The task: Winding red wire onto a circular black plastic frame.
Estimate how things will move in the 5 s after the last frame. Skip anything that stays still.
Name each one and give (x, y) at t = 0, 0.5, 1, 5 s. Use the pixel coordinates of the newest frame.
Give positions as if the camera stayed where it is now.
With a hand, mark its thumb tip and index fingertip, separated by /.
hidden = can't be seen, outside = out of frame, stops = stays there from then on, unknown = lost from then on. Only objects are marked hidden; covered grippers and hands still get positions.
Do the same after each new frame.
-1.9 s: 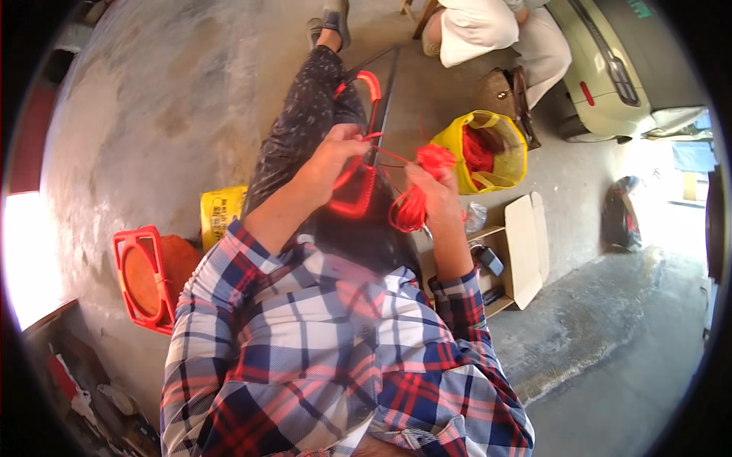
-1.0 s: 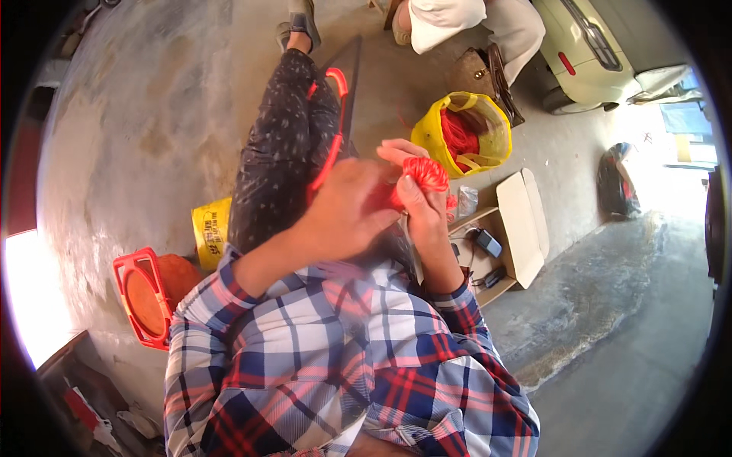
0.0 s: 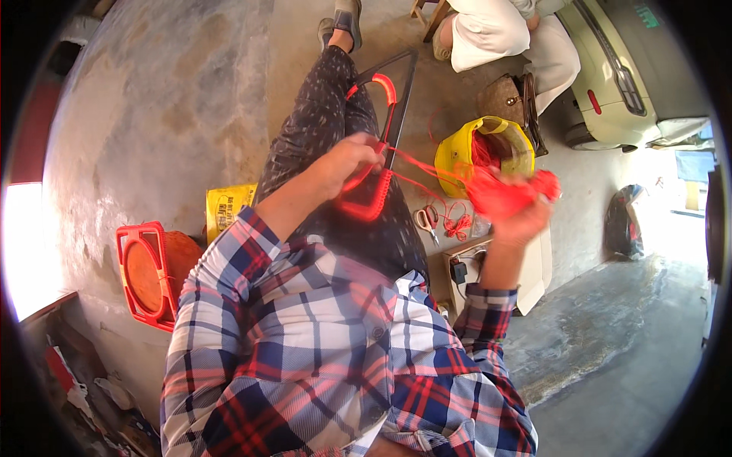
black frame partly wrapped in red wire: (380, 135) (385, 136) (379, 136) (543, 84)
bundle of red wire: (509, 194) (414, 189) (478, 238) (348, 232)
left hand: (374, 156)/(379, 141) (379, 172)/(393, 157) (378, 165)/(386, 155) unknown
right hand: (540, 200)/(531, 173) (405, 186)/(403, 161) (463, 249)/(481, 226) (348, 253)/(334, 236)

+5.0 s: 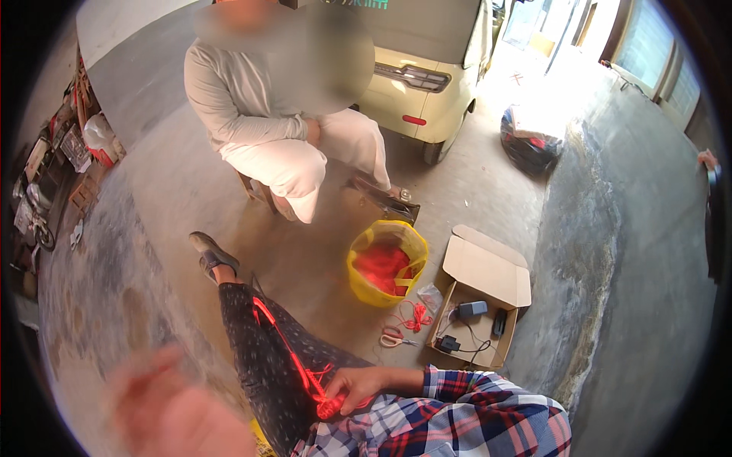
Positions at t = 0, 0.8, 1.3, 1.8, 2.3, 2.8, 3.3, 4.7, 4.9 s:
bundle of red wire: (335, 404) hidden hidden (345, 394) (352, 389) stops
right hand: (345, 417)/(330, 412) (337, 407)/(321, 390) (343, 412)/(321, 401) (358, 406)/(342, 403) (364, 402)/(346, 398) stops

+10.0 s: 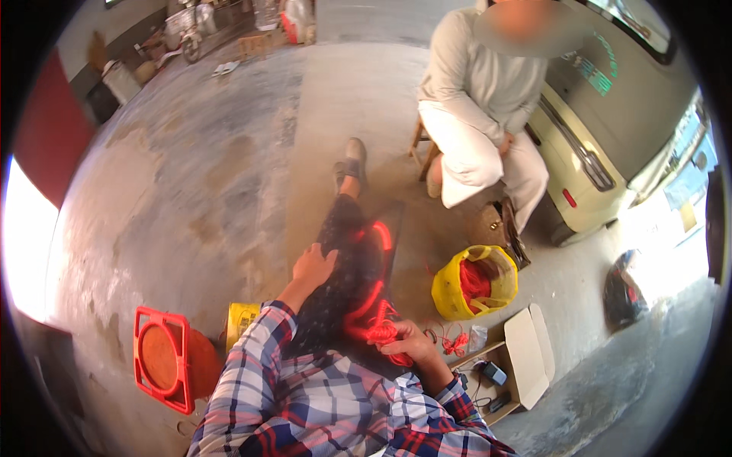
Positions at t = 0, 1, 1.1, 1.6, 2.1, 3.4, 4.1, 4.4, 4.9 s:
left hand: (334, 252)/(317, 246) (347, 243)/(341, 220) (341, 233)/(327, 210) (343, 259)/(332, 239) (342, 259)/(331, 238) unknown

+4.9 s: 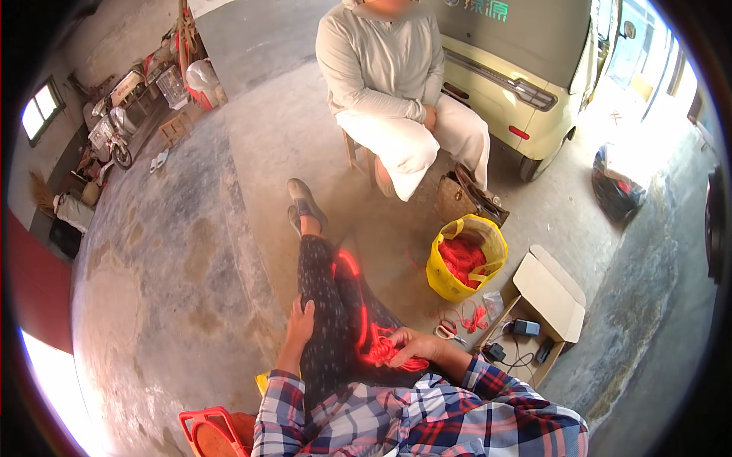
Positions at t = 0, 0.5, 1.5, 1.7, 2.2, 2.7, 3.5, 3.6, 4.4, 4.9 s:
bundle of red wire: (389, 353) (392, 352) (392, 350) (393, 350) (393, 348) (396, 345) (417, 362) (415, 358) (397, 343) (404, 342)
left hand: (310, 302)/(299, 295) (309, 302)/(298, 296) (309, 302)/(299, 296) (309, 302)/(300, 296) (308, 302)/(299, 296) (316, 294)/(291, 276) (454, 346)/(460, 331) (448, 332)/(457, 313) outside outside
right hand: (392, 366)/(377, 359) (394, 365)/(378, 358) (395, 365)/(379, 358) (395, 364)/(379, 357) (396, 361)/(380, 353) (400, 360)/(386, 352) stops

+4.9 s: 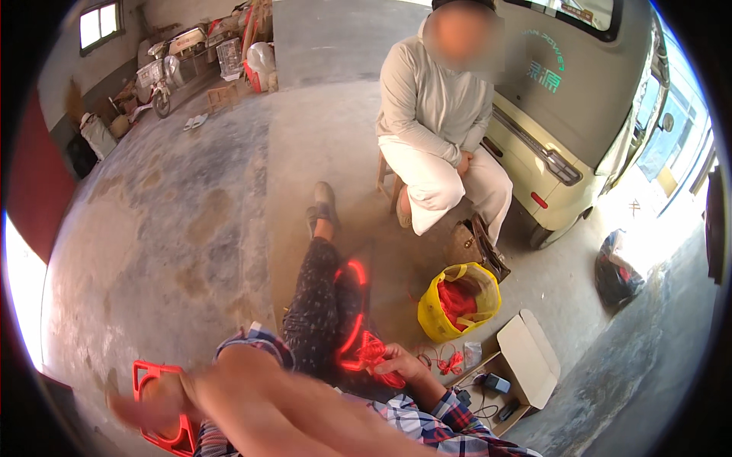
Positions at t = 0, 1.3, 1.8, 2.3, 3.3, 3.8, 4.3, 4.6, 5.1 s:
left hand: (133, 456)/outside (369, 377)/(374, 345) (363, 359)/(365, 329) (361, 355)/(363, 328) (353, 317)/(350, 295) (356, 319)/(354, 298) (397, 324)/(400, 281) (506, 276)/(516, 212) (498, 267)/(506, 232)
right hand: (372, 373)/(359, 366) (373, 370)/(359, 362) (373, 373)/(360, 364) (372, 370)/(361, 364) (372, 368)/(359, 363) (372, 370)/(360, 364) (367, 369)/(357, 364) (367, 373)/(357, 367) (373, 352)/(361, 351)

